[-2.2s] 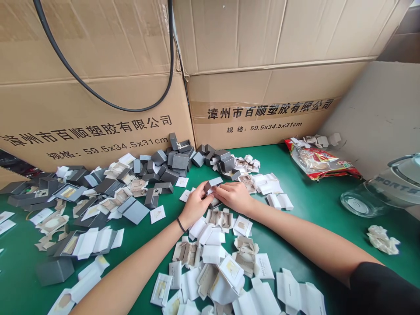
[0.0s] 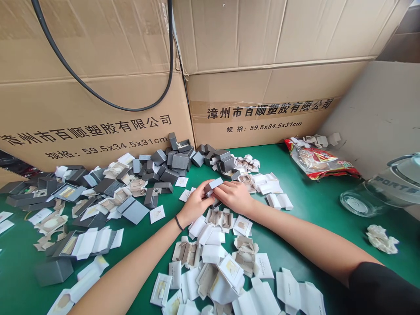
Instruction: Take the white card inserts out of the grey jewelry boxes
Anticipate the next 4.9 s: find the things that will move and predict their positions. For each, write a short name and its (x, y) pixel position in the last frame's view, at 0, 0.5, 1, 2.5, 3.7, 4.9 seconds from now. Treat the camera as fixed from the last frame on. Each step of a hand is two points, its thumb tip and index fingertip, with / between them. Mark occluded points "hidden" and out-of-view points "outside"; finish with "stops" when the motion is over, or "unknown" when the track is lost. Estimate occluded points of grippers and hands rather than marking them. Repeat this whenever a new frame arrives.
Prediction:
left hand: (215, 197)/(215, 181) (213, 194)/(213, 184) (213, 190)/(214, 182) (207, 187)/(209, 183) (206, 186)/(208, 184) (203, 184)/(206, 183)
right hand: (216, 192)/(221, 195) (216, 193)/(212, 189) (216, 194)/(218, 195) (214, 201)/(210, 199) (214, 198)/(210, 190) (219, 190)/(217, 192)

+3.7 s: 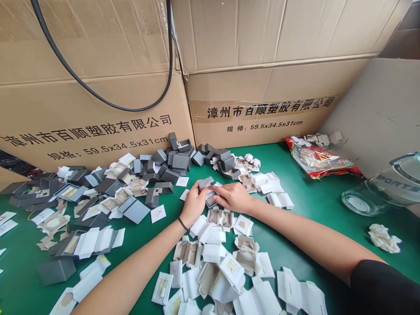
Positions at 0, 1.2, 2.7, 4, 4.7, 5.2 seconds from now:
grey jewelry box: (208, 191) (206, 190) (197, 189) (201, 191) stops
left hand: (206, 186)/(209, 183) (203, 183)/(207, 182) (196, 180)/(200, 180) (199, 181)/(204, 181) stops
right hand: (214, 197)/(210, 189) (219, 189)/(217, 192) (228, 179)/(229, 178) (231, 177)/(228, 173) (230, 171)/(229, 167) (242, 157)/(237, 158)

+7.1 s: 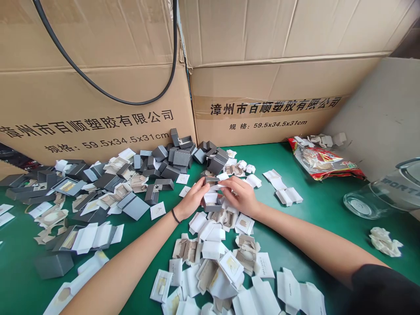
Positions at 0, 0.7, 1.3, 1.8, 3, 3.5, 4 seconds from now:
right hand: (225, 189)/(219, 186) (226, 187)/(220, 185) (223, 189)/(216, 187) (222, 190)/(215, 187) (224, 190)/(213, 186) (226, 182)/(223, 174) (225, 184)/(221, 175)

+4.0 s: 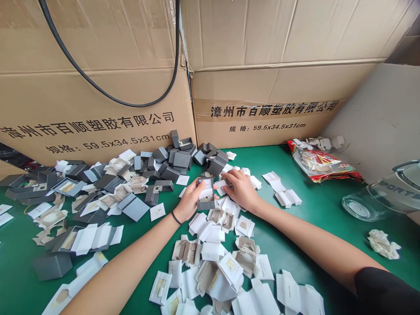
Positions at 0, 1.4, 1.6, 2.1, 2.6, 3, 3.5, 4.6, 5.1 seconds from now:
right hand: (225, 185)/(221, 176) (229, 185)/(221, 184) (231, 184)/(221, 184) (234, 181)/(224, 183) (231, 183)/(222, 185) (234, 183)/(222, 183) (221, 190)/(215, 178) (225, 186)/(217, 177) (225, 185)/(219, 180)

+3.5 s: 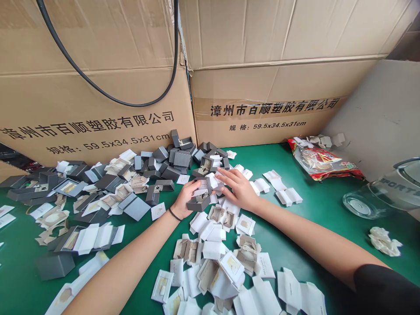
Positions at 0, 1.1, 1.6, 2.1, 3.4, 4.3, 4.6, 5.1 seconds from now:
white card insert: (214, 182) (218, 181) (218, 181) (215, 183) (216, 187) (217, 186) (219, 186) (223, 178)
left hand: (203, 180)/(209, 181) (206, 182)/(212, 182) (204, 181)/(208, 180) (201, 181)/(206, 181) (203, 184)/(206, 185) (206, 187)/(209, 186) (208, 188)/(212, 187) (209, 183)/(208, 183)
right hand: (221, 189)/(216, 177) (225, 185)/(217, 176) (226, 184)/(219, 179) (222, 189)/(216, 181) (220, 194)/(214, 181) (219, 197)/(214, 180) (221, 195)/(216, 182) (225, 183)/(225, 172)

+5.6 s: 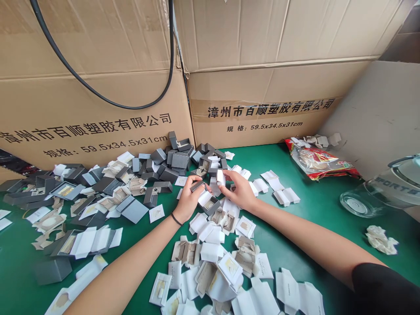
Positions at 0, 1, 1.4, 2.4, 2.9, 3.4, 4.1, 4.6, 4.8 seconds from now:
grey jewelry box: (205, 198) (200, 188) stops
white card insert: (219, 179) (213, 190) (212, 189) (210, 193) stops
right hand: (222, 186)/(221, 173) (216, 198)/(212, 183) (214, 199)/(210, 184) (213, 201)/(208, 187) (213, 203)/(208, 187) (211, 204)/(209, 196) (214, 203)/(211, 202) stops

